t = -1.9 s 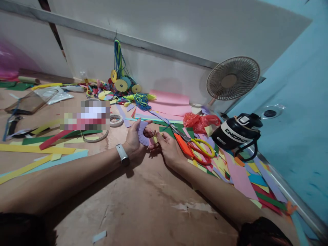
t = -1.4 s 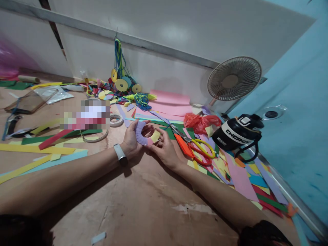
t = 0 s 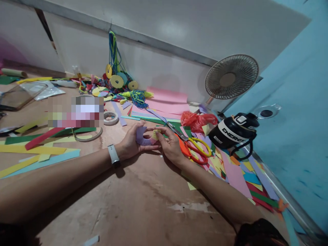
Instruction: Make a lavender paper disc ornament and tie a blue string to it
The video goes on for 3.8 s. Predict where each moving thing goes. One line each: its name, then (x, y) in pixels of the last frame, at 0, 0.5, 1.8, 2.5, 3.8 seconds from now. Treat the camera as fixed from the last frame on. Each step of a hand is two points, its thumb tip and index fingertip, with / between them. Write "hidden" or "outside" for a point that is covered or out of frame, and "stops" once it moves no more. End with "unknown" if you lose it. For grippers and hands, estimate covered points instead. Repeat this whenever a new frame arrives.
left hand: (146, 125)/(150, 125) (147, 126)/(152, 127) (149, 128)/(154, 130) (147, 122)/(158, 130) (151, 139)/(154, 132)

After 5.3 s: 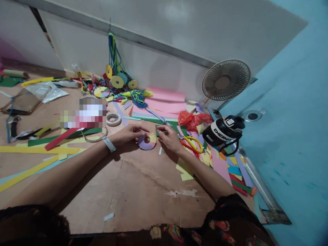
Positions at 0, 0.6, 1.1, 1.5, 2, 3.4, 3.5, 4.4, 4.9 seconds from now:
length of blue string: hidden hidden (162, 111) (163, 101) (156, 112) (163, 161) (148, 149) (165, 108) (164, 114)
left hand: (148, 134)/(151, 132) (147, 133)/(149, 134) (146, 134)/(150, 134) (147, 134)/(149, 134) (147, 116)/(150, 122) (169, 153)/(170, 161) (163, 127)/(162, 135) (161, 110)/(160, 114) (156, 126)/(160, 126)

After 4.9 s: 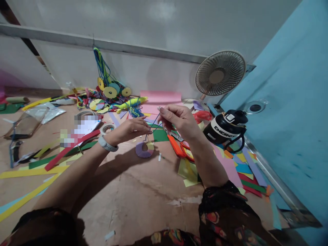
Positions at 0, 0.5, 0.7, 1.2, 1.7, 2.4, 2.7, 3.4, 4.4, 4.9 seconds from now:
length of blue string: (154, 123) (142, 137) (136, 141) (125, 159) (127, 161) (130, 166) (126, 172) (130, 164) (130, 165) (129, 168)
scissors with red and yellow handles: (180, 141) (180, 141) (180, 141) (180, 141) (180, 141) (180, 141) (180, 141) (180, 141) (188, 141) (184, 141)
left hand: (149, 135)/(153, 135) (146, 137)/(143, 143) (144, 134)/(147, 135) (134, 144)/(138, 142) (132, 138)/(133, 129) (134, 132)/(135, 127) (134, 133)/(136, 128) (138, 137)/(138, 127) (140, 141)/(137, 126) (140, 142)/(142, 133)
right hand: (158, 110)/(159, 123) (144, 138)/(145, 148) (130, 157)/(138, 163) (112, 193)/(123, 186) (119, 201)/(126, 194) (128, 212)/(133, 206) (131, 216)/(136, 211) (155, 128)/(157, 133) (192, 147)/(193, 143) (183, 145)/(189, 145)

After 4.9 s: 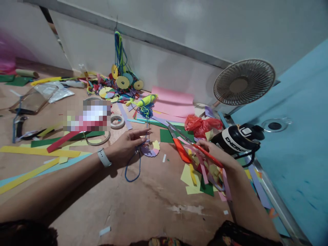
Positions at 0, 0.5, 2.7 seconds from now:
scissors with red and yellow handles: (193, 147) (185, 151) (169, 154)
narrow pink paper strip: (189, 146) (175, 156) (159, 162)
left hand: (149, 139)/(151, 131) (146, 137)/(150, 125) (143, 138)/(148, 140)
right hand: (193, 151)/(198, 151) (186, 156)/(182, 160) (170, 152)/(167, 163)

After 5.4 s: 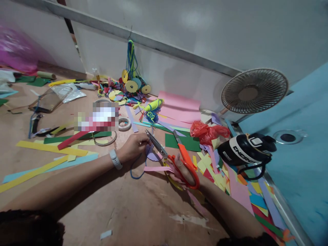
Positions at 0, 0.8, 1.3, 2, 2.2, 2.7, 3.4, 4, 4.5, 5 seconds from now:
length of blue string: (137, 168) (150, 158) (153, 148) (154, 146) (155, 146) (153, 148) (157, 149) (153, 144) stops
scissors with red and yellow handles: hidden (187, 154) (211, 147) (207, 154) stops
narrow pink paper strip: hidden (175, 159) (176, 146) (178, 142) (204, 147) (199, 145) stops
left hand: (145, 143)/(150, 147) (149, 141)/(151, 142) (151, 134)/(149, 132) (149, 132)/(151, 130) (151, 134)/(153, 130) (157, 138)/(160, 129) (154, 138)/(150, 124) (156, 141)/(145, 122) (155, 138)/(145, 121) (157, 140)/(144, 121)

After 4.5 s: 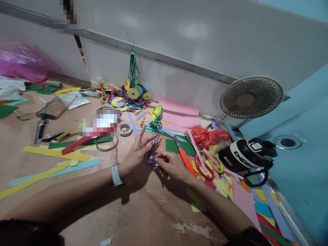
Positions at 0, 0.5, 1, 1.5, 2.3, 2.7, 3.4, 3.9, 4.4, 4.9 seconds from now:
length of blue string: (153, 150) (153, 151) (155, 151) (162, 161) (181, 147) (195, 148) (182, 146) (157, 149) (152, 177) (149, 169)
left hand: (155, 143)/(146, 127) (157, 145)/(145, 126) (159, 148)/(145, 124) (164, 170)/(160, 133) (159, 153)/(163, 151) (154, 148)/(158, 147) (160, 157)/(155, 175) (151, 141)/(149, 158) (155, 141)/(155, 147) (148, 139)/(160, 157)
right hand: (153, 158)/(154, 163) (152, 159)/(154, 164) (160, 153)/(160, 154) (156, 165)/(161, 156) (199, 140)/(201, 153) (216, 127)/(214, 141) (203, 136)/(209, 151) (173, 148)/(178, 155) (153, 192)/(158, 194) (165, 148)/(162, 151)

